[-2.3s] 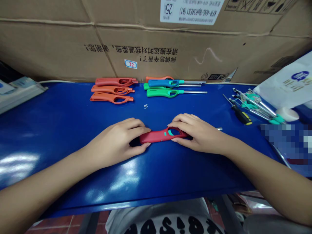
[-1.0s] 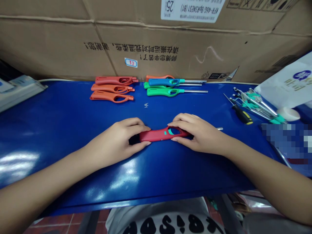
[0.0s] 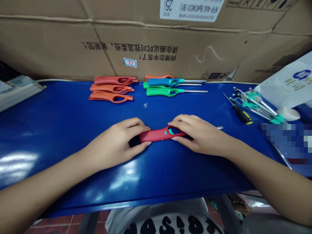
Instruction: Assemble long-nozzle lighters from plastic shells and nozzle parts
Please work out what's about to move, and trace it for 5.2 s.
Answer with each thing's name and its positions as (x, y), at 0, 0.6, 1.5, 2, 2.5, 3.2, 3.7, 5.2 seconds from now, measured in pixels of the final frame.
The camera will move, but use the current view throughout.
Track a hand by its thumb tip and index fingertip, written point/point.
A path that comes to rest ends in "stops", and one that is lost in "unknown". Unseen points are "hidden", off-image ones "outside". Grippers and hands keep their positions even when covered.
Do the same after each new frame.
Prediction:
red lighter body with metal nozzle: (163, 136) (163, 136) (163, 138) (163, 142) (164, 130) (163, 129) (162, 131) (163, 138)
left hand: (150, 142)/(154, 133) (151, 142)/(154, 133) (154, 144)/(156, 135) (156, 148)/(155, 141) (147, 138)/(150, 130) (147, 139)/(155, 130) (149, 120)/(156, 123) (155, 146)/(159, 138)
right hand: (174, 138)/(167, 127) (175, 139)/(167, 128) (171, 141)/(165, 130) (170, 145)/(167, 138) (177, 133)/(176, 129) (181, 129)/(179, 127) (172, 141)/(167, 123) (172, 142)/(174, 138)

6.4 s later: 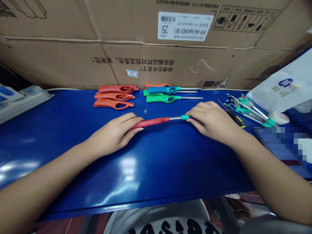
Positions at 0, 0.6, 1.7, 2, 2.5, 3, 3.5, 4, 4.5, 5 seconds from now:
red plastic shell cover: (149, 122) (153, 135) (154, 142) (155, 136) (156, 131) (158, 131) (161, 130) (162, 144) hidden hidden
red lighter body with metal nozzle: (151, 122) (155, 135) (157, 142) (157, 135) (158, 130) (160, 132) (163, 130) (163, 144) (163, 135) (162, 136)
black and yellow screwdriver: (234, 117) (234, 117) (234, 117) (234, 117) (234, 117) (234, 117) (234, 117) (234, 117) (234, 117) (209, 115)
left hand: (141, 130)/(145, 123) (147, 143)/(151, 136) (151, 149)/(154, 142) (153, 143)/(156, 131) (151, 138)/(149, 129) (153, 140)/(152, 130) (152, 136)/(155, 131) (156, 150)/(164, 141) (153, 139)/(155, 131) (145, 144)/(149, 136)
right hand: (188, 120)/(186, 119) (178, 133)/(175, 129) (178, 140)/(176, 140) (178, 135)/(176, 134) (179, 131)/(178, 127) (175, 129)/(175, 131) (174, 131)/(174, 130) (167, 147)/(167, 142) (180, 124)/(186, 126) unknown

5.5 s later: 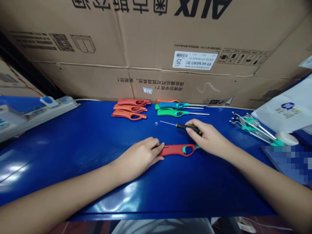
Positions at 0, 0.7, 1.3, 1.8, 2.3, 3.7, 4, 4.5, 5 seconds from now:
black and yellow screwdriver: (185, 127) (182, 128) (184, 128) (185, 129) (184, 130) (186, 129) (190, 126) (196, 127) (195, 126)
small silver screw: hidden hidden hidden hidden hidden hidden (156, 129) (162, 141) (161, 135)
left hand: (163, 159)/(164, 147) (166, 159)/(169, 147) (154, 125)/(153, 120) (156, 126)/(154, 127) (156, 128)/(154, 131) (158, 131)/(158, 133) (157, 129)/(156, 130) (162, 140)/(164, 142) (161, 136)/(159, 134)
right hand: (187, 129)/(185, 130) (184, 128)/(183, 130) (186, 129)/(183, 130) (187, 131)/(185, 132) (184, 133)/(183, 133) (187, 133)/(184, 131) (192, 128)/(188, 126) (200, 120)/(195, 122) (200, 121)/(193, 123)

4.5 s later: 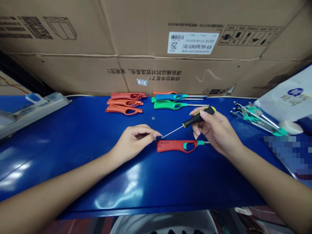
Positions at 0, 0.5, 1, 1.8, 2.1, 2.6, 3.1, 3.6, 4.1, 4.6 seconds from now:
red lighter body with metal nozzle: (176, 146) (176, 146) (176, 146) (176, 146) (176, 146) (176, 146) (176, 146) (177, 145) (183, 151) (183, 151)
black and yellow screwdriver: (193, 121) (191, 120) (191, 119) (194, 120) (197, 121) (198, 124) (198, 129) (202, 132) (208, 142) (205, 148)
small silver screw: (157, 136) (157, 130) (156, 129) (159, 133) (162, 135) (164, 141) (166, 148) (166, 150) (172, 161) (168, 158)
left hand: (157, 135)/(160, 137) (156, 131)/(155, 128) (154, 129)/(154, 127) (161, 135)/(159, 133) (163, 141)/(162, 132) (164, 144)/(165, 144) (166, 150)/(169, 150) (164, 156)/(169, 138) (172, 168)/(176, 151) (174, 170)/(177, 152)
right hand: (198, 112)/(192, 115) (198, 113)/(190, 115) (198, 113)/(190, 115) (201, 112)/(194, 115) (204, 112)/(198, 115) (205, 115)/(199, 118) (204, 122)/(197, 124) (210, 125)/(200, 126) (210, 137)/(206, 134) (203, 148)/(201, 138)

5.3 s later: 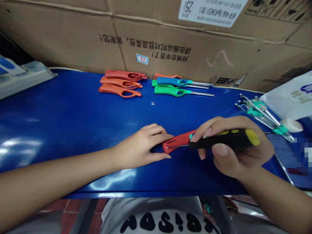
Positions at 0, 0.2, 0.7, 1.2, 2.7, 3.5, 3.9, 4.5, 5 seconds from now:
black and yellow screwdriver: (211, 142) (209, 142) (188, 127) (192, 121) (193, 143) (202, 143) (200, 140) (197, 137) (197, 138)
left hand: (172, 158)/(176, 141) (171, 158)/(175, 141) (169, 155)/(169, 145) (169, 153)/(164, 144) stops
right hand: (202, 146)/(205, 137) (199, 147)/(202, 138) (185, 142)/(169, 106) (189, 126)/(185, 95) (198, 143)/(191, 122) (190, 147)/(187, 124) (195, 146)/(186, 118) (192, 144)/(187, 117) (199, 140)/(188, 119)

